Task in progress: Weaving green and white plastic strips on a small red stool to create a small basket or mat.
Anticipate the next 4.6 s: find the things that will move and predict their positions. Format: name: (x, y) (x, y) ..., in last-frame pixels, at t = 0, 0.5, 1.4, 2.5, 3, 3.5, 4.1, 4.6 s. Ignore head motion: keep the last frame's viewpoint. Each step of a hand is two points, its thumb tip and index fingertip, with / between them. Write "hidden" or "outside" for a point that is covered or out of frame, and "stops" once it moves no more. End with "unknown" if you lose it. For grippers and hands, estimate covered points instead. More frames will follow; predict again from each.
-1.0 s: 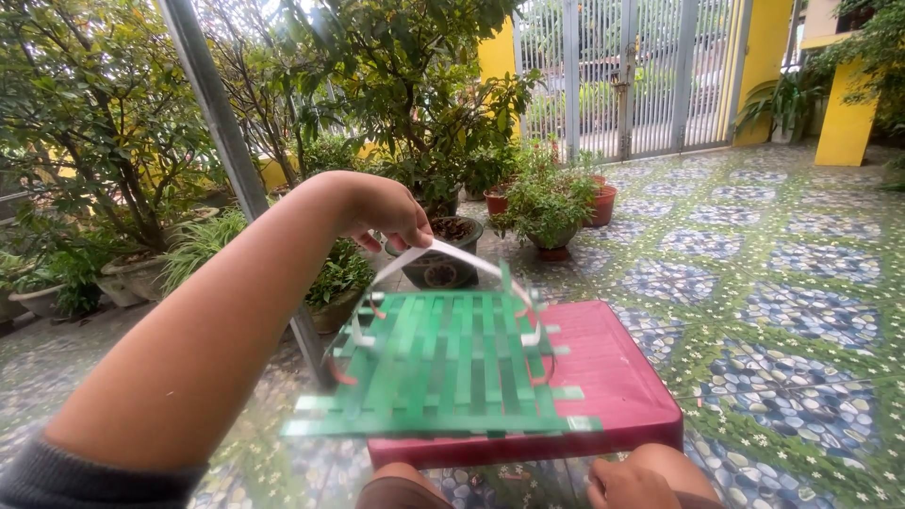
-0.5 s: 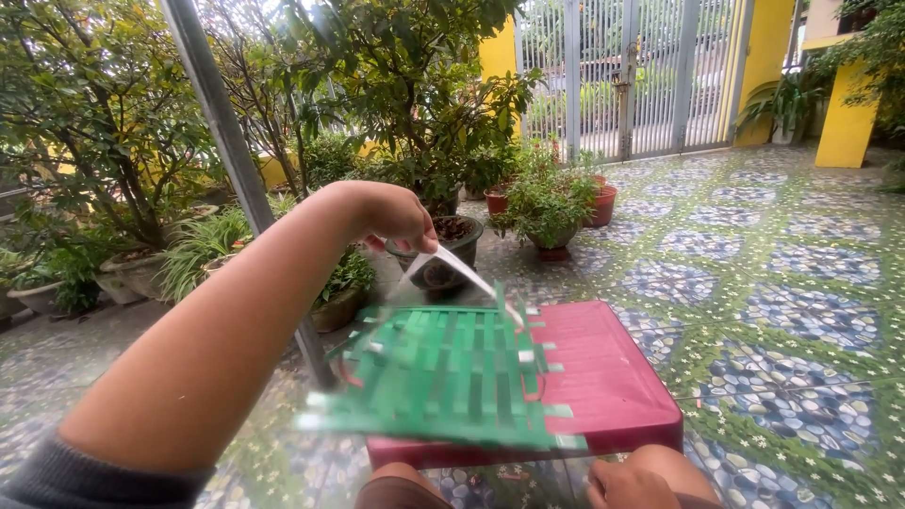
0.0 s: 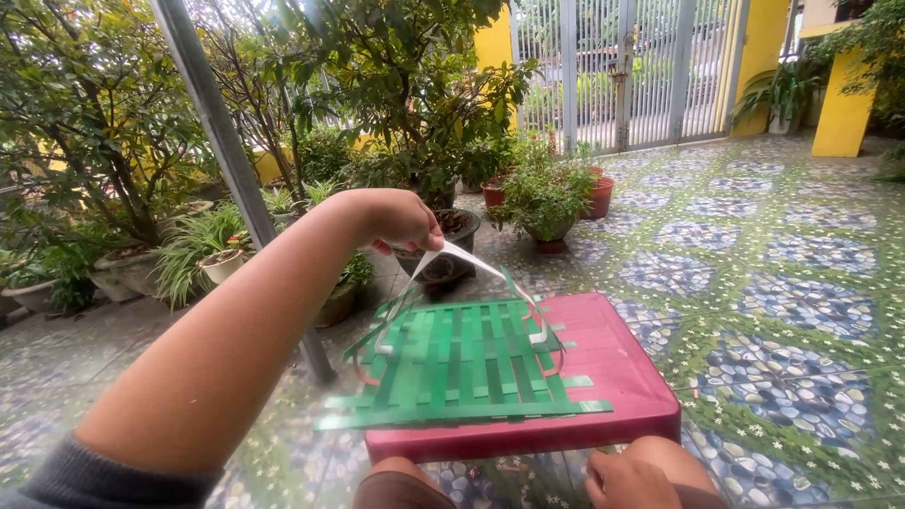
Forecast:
green woven plastic strip mat: (458, 362) (459, 358) (470, 367) (520, 386) (525, 382) (520, 373) (507, 373) (505, 374)
left hand: (439, 243)/(440, 249) (441, 242)/(443, 247) (454, 257)/(453, 267) (500, 322)/(497, 327) (507, 328)/(505, 339) (495, 320)/(496, 329) (422, 380)/(426, 391) (420, 395)/(429, 390)
right hand: (596, 479)/(607, 482) (593, 476)/(602, 480) (594, 477)/(604, 483) (590, 485)/(600, 499) (590, 488)/(599, 503) (587, 485)/(593, 498) (586, 484)/(579, 493) (565, 441)/(564, 430)

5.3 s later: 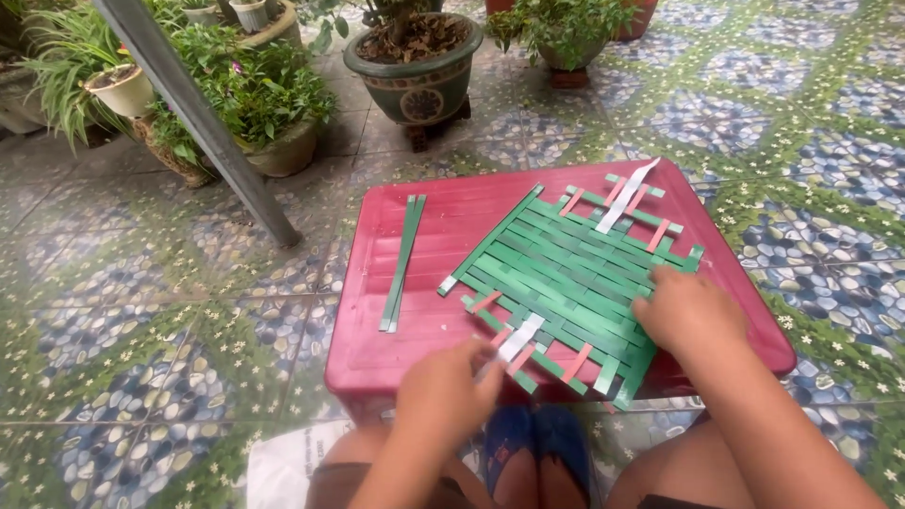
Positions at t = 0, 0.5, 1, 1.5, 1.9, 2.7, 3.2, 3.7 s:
green woven plastic strip mat: (573, 280) (578, 266) (570, 271) (571, 271) (572, 273) (573, 270) (565, 267) (551, 253)
left hand: (498, 366)/(494, 360) (491, 297)/(478, 290) (491, 309)/(482, 321) (491, 317)/(482, 322) (493, 317)/(487, 309) (500, 317)/(498, 292) (503, 325)/(495, 294) (481, 302)/(468, 274)
right hand: (646, 298)/(655, 291) (530, 318)/(526, 306) (522, 330)/(522, 321) (520, 326)/(524, 319) (521, 328)/(522, 315) (571, 324)/(585, 302) (607, 299)/(630, 278) (619, 263)/(642, 240)

